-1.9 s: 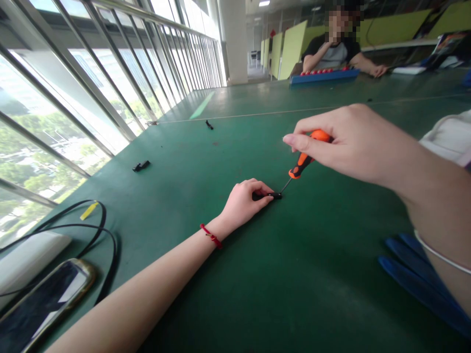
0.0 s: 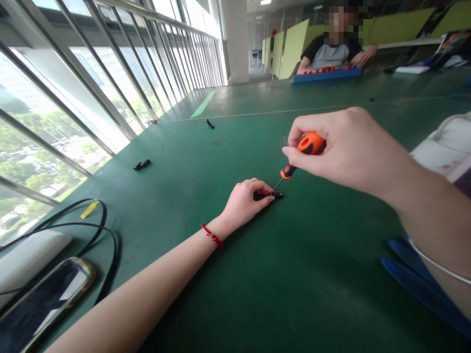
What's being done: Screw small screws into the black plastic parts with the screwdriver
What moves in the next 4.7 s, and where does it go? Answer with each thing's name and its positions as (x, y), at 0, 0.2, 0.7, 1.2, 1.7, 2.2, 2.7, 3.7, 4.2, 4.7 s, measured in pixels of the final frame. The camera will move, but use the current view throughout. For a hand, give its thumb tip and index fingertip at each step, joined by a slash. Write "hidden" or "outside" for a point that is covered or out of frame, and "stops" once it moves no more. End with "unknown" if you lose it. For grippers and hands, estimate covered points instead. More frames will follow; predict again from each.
orange and black screwdriver: (295, 162) (293, 163) (294, 162) (290, 159) (296, 166) (294, 165) (296, 161) (303, 169) (307, 166) (304, 162)
left hand: (272, 199)/(273, 197) (272, 198)/(273, 197) (272, 198)/(273, 197) (271, 199)/(273, 197) (271, 200)/(274, 197) (271, 200)/(274, 197) (270, 200)/(274, 197) (277, 207)/(280, 192) (282, 208)/(273, 200) (276, 202)/(276, 199)
right hand: (286, 153)/(298, 158) (285, 155)/(297, 158) (287, 154)/(300, 158) (283, 156)/(286, 148) (286, 147)/(295, 155) (288, 157)/(284, 142) (292, 159)/(289, 131) (291, 157)/(302, 164) (304, 159)/(303, 136) (303, 155)/(300, 131)

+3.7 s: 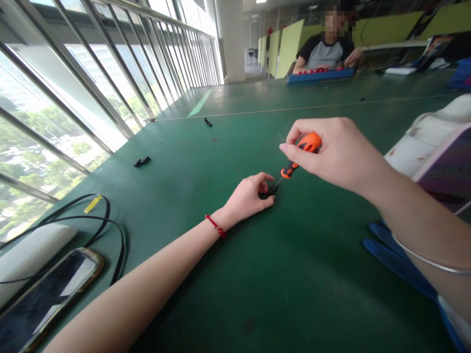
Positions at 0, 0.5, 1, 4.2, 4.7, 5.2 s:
thin black plastic strip: hidden hidden hidden (271, 190) (271, 190) (270, 201)
left hand: (273, 200)/(275, 186) (277, 200)/(269, 193) (272, 195)/(271, 192) (274, 192)/(274, 191) (274, 190)/(274, 190) (272, 204)/(272, 203)
right hand: (284, 151)/(294, 157) (295, 153)/(295, 132) (295, 150)/(292, 128) unknown

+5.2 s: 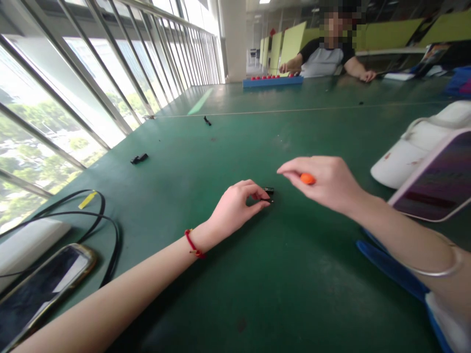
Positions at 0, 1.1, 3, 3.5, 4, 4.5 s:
orange and black screwdriver: hidden (295, 204) (294, 200) (292, 203) (298, 194) (305, 183)
black plastic part: (268, 190) (268, 190) (268, 190) (268, 190) (267, 189) (242, 177)
thin black plastic strip: (266, 200) (265, 208) (270, 198) (268, 200) (267, 188) hidden
left hand: (268, 203)/(268, 202) (264, 208)/(265, 211) (293, 243)/(296, 234) (265, 203)/(265, 202) (265, 194)/(266, 192) (243, 182)/(244, 182)

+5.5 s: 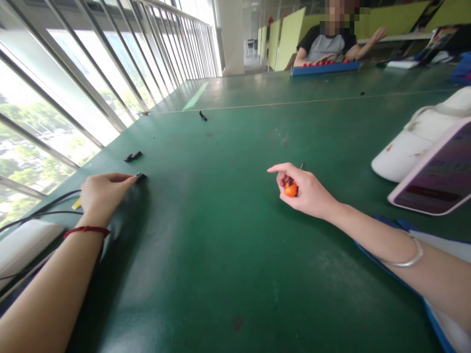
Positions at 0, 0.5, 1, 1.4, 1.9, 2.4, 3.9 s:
orange and black screwdriver: (291, 187) (291, 189) (289, 191) (287, 191) (287, 193) (284, 194) (319, 201)
black plastic part: (139, 176) (139, 177) (141, 177) (141, 177) (139, 178) (197, 171) (259, 184)
left hand: (137, 179)/(130, 179) (140, 179)/(133, 180) (142, 178)/(135, 176) (143, 178)/(136, 178) (142, 180)/(143, 173) (198, 175)/(199, 172) (262, 186)/(267, 184)
right hand: (282, 193)/(269, 176) (282, 195)/(268, 178) (279, 195)/(266, 181) (278, 196)/(265, 182) (278, 197)/(264, 183) (283, 197)/(276, 188) (307, 199)/(307, 199)

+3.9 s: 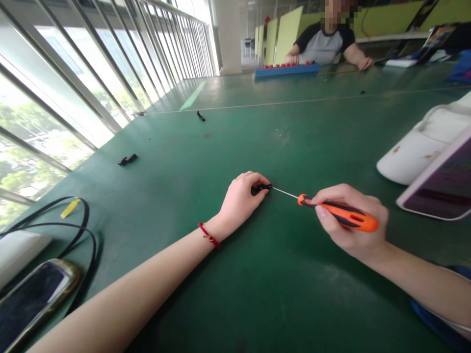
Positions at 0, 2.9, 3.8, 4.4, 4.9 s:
orange and black screwdriver: (329, 209) (344, 217) (336, 211) (334, 202) (334, 200)
right hand: (315, 207)/(316, 207) (335, 205)/(325, 209) (320, 204)/(327, 192) (318, 206)/(330, 190) (318, 211)/(333, 184)

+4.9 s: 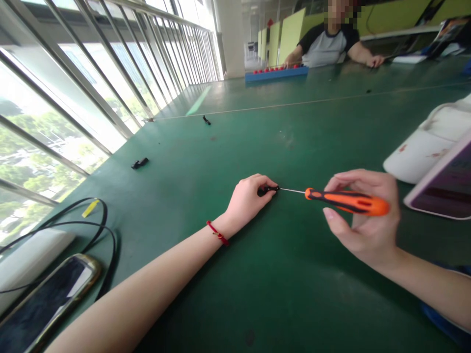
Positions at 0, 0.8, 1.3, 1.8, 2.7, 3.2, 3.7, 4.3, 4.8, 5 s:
orange and black screwdriver: (337, 198) (335, 197) (334, 210) (333, 214) (331, 208) (331, 217) stops
right hand: (322, 210)/(335, 183) (317, 205)/(337, 181) (317, 208)/(329, 188) (320, 211)/(324, 196) (318, 214)/(326, 194) (317, 216)/(327, 191) (318, 215)/(319, 205) (315, 215)/(324, 193) (315, 212)/(318, 196) (317, 214)/(328, 187)

